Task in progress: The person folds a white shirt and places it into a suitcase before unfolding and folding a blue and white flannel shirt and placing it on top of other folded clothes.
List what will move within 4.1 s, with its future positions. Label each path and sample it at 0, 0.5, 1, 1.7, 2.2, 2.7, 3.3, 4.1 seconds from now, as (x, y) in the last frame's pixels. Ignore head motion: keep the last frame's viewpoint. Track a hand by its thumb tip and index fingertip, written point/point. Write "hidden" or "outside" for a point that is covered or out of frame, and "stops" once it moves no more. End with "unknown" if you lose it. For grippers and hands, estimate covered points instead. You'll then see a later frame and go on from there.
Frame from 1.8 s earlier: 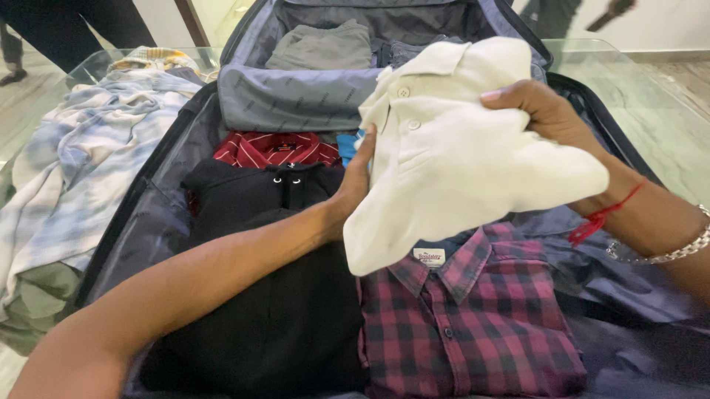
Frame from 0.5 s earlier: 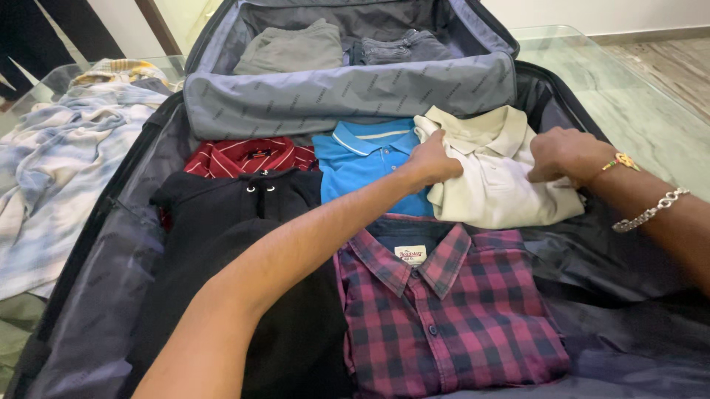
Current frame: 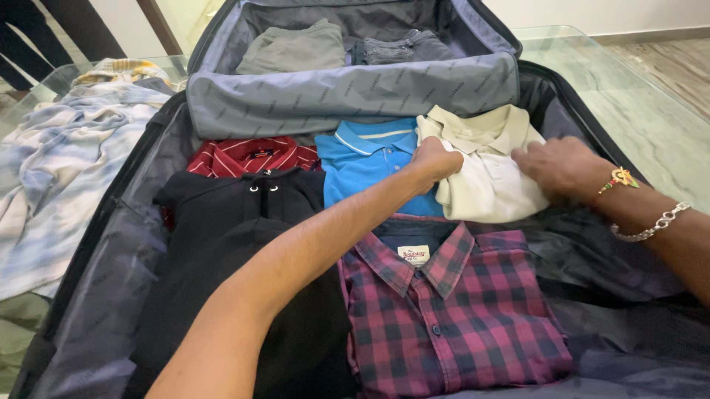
white polo shirt: (490, 168) (488, 169) (494, 161) (495, 159) (456, 151) stops
blue and white flannel shirt: (64, 175) (64, 175) (64, 175) (64, 175) (64, 175) (64, 175) (63, 177) (237, 160)
left hand: (454, 163)/(445, 162) (457, 167)/(446, 117) (455, 166)/(433, 134) (433, 184)/(422, 165) (305, 163)/(293, 152) (69, 156)/(61, 150) outside (427, 213)/(427, 189)
right hand: (548, 191)/(520, 160) (509, 177)/(499, 159) (456, 202)/(460, 162) (449, 197)/(443, 164) (378, 175)/(375, 159) (205, 209)/(207, 190) (190, 231)/(189, 210) (347, 129)/(337, 127)

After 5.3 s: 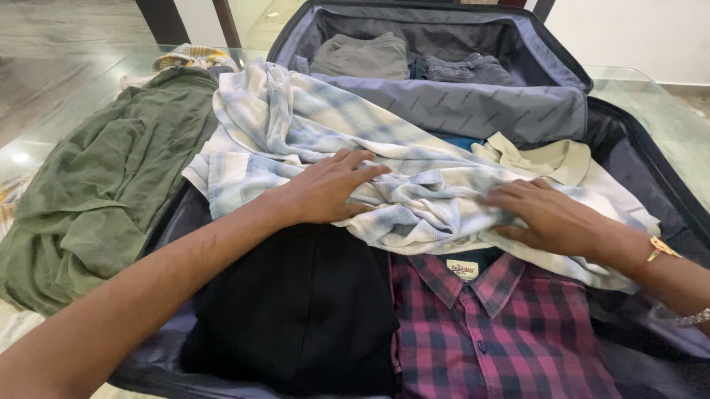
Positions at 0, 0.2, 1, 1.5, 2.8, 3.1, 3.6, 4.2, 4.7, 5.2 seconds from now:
blue and white flannel shirt: (399, 177) (400, 181) (411, 184) (415, 183) (419, 206) (416, 207) (413, 204) (422, 213) (421, 219) (524, 230)
left hand: (372, 211)/(385, 170) (373, 209)/(375, 170) (394, 217)/(360, 190) (365, 176)/(353, 141) (333, 163)/(295, 178) (293, 137)/(261, 138) (299, 128)/(282, 122) (424, 357)/(435, 339) (430, 375)/(442, 357) (416, 250)/(448, 228)
right hand: (502, 235)/(487, 205) (537, 230)/(522, 225) (616, 252)/(555, 199) (516, 211)/(511, 168) (537, 252)/(520, 219) (523, 298)/(519, 272) (517, 247)/(511, 232) (498, 267)/(486, 247) (372, 164)/(355, 154) (639, 169)/(637, 139)

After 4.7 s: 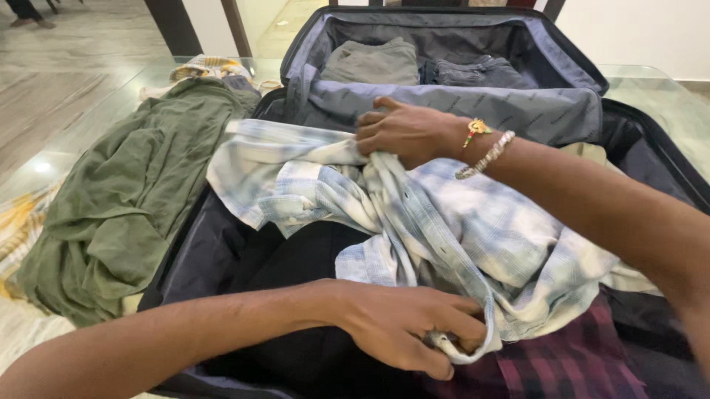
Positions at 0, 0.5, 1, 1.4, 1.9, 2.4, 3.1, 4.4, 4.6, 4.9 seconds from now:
blue and white flannel shirt: (433, 222) (536, 234) (474, 195) (465, 178) (456, 202) (452, 168) (436, 177) (458, 189) (461, 191) (446, 195)
left hand: (444, 377)/(455, 359) (428, 252)/(461, 230) (309, 96)/(296, 95) (284, 76)/(276, 96) (297, 77)/(316, 94) (270, 64)/(275, 89) (195, 76)/(203, 76) (364, 187)/(362, 178) (344, 133)/(344, 129) (357, 152)/(349, 145)
right hand: (383, 168)/(366, 158) (653, 172)/(652, 142) (629, 131)/(635, 118) (631, 64)/(625, 66) (556, 150)/(545, 151) (614, 110)/(641, 104) (647, 156)/(636, 142) (555, 238)/(524, 229) (553, 171)/(544, 165) (545, 190)/(541, 167)

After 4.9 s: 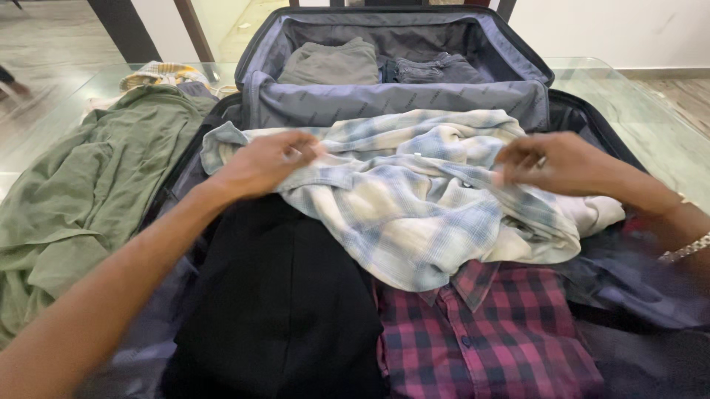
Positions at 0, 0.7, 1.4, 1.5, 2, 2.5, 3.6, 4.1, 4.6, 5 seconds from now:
blue and white flannel shirt: (410, 194) (386, 176) (402, 184) (402, 181) (405, 179) (397, 135) (353, 167) (371, 180) (397, 168) (405, 133)
left hand: (316, 157)/(309, 150) (168, 62)/(194, 66) (241, 125)/(190, 90) (279, 141)/(259, 110) (320, 165)/(311, 160) (262, 85)/(252, 90) (471, 172)/(468, 136) (439, 108)/(445, 117) (425, 76)/(427, 94) (393, 25)/(413, 38)
right hand: (505, 183)/(500, 160) (532, 193)/(530, 183) (558, 136)/(572, 104) (555, 134)/(576, 112) (538, 193)/(549, 188) (642, 59)/(647, 50) (489, 157)/(483, 138) (484, 173)/(483, 168) (493, 203)/(499, 181) (619, 102)/(608, 86)

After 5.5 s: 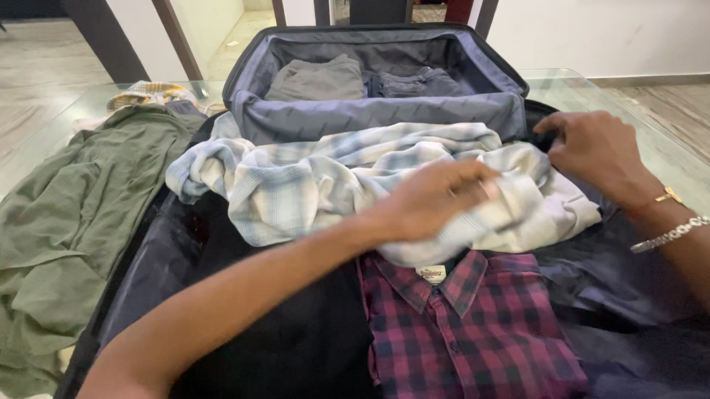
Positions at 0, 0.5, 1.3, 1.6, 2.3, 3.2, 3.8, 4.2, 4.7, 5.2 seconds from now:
blue and white flannel shirt: (366, 183) (396, 211) (395, 227) (395, 222) (398, 223) (400, 228) (398, 232) (393, 232) (412, 246) (419, 227)
left hand: (485, 194)/(499, 183) (422, 221)/(422, 199) (325, 217)/(327, 196) (289, 198)/(261, 162) (272, 181)/(236, 143) (281, 215)/(274, 202) (227, 153)/(224, 154) (241, 169)/(226, 156) (314, 175)/(317, 158) (338, 204)/(341, 189)
right hand: (566, 149)/(548, 135) (484, 261)/(463, 205) (484, 214)/(476, 177) (503, 213)/(487, 189) (495, 232)/(455, 190) (473, 252)/(453, 230) (295, 206)/(281, 181) (278, 201)/(296, 188) (371, 230)/(354, 208) (377, 281)/(356, 271)

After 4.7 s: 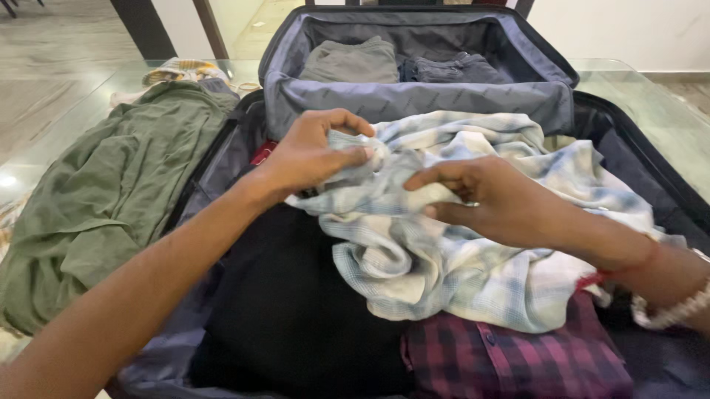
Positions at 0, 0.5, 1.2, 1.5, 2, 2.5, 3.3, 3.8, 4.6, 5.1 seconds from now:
blue and white flannel shirt: (466, 233) (479, 213) (446, 194) (444, 169) (439, 142) (447, 130) (456, 126) (456, 127) (463, 156) (460, 167)
left hand: (366, 155)/(368, 138) (394, 184)/(397, 170) (400, 114)/(411, 96) (398, 99)/(406, 77) (405, 79)/(405, 63) (409, 70)/(404, 43) (416, 78)/(419, 47) (413, 76)/(408, 55) (414, 111)/(417, 89) (418, 103)/(419, 79)
right hand: (425, 214)/(407, 191) (430, 266)/(406, 254) (397, 168)/(413, 155) (397, 133)/(404, 123) (417, 97)/(416, 88) (424, 90)/(422, 81) (426, 97)/(426, 83) (428, 101)/(422, 83) (426, 116)/(425, 95) (426, 110)/(431, 97)

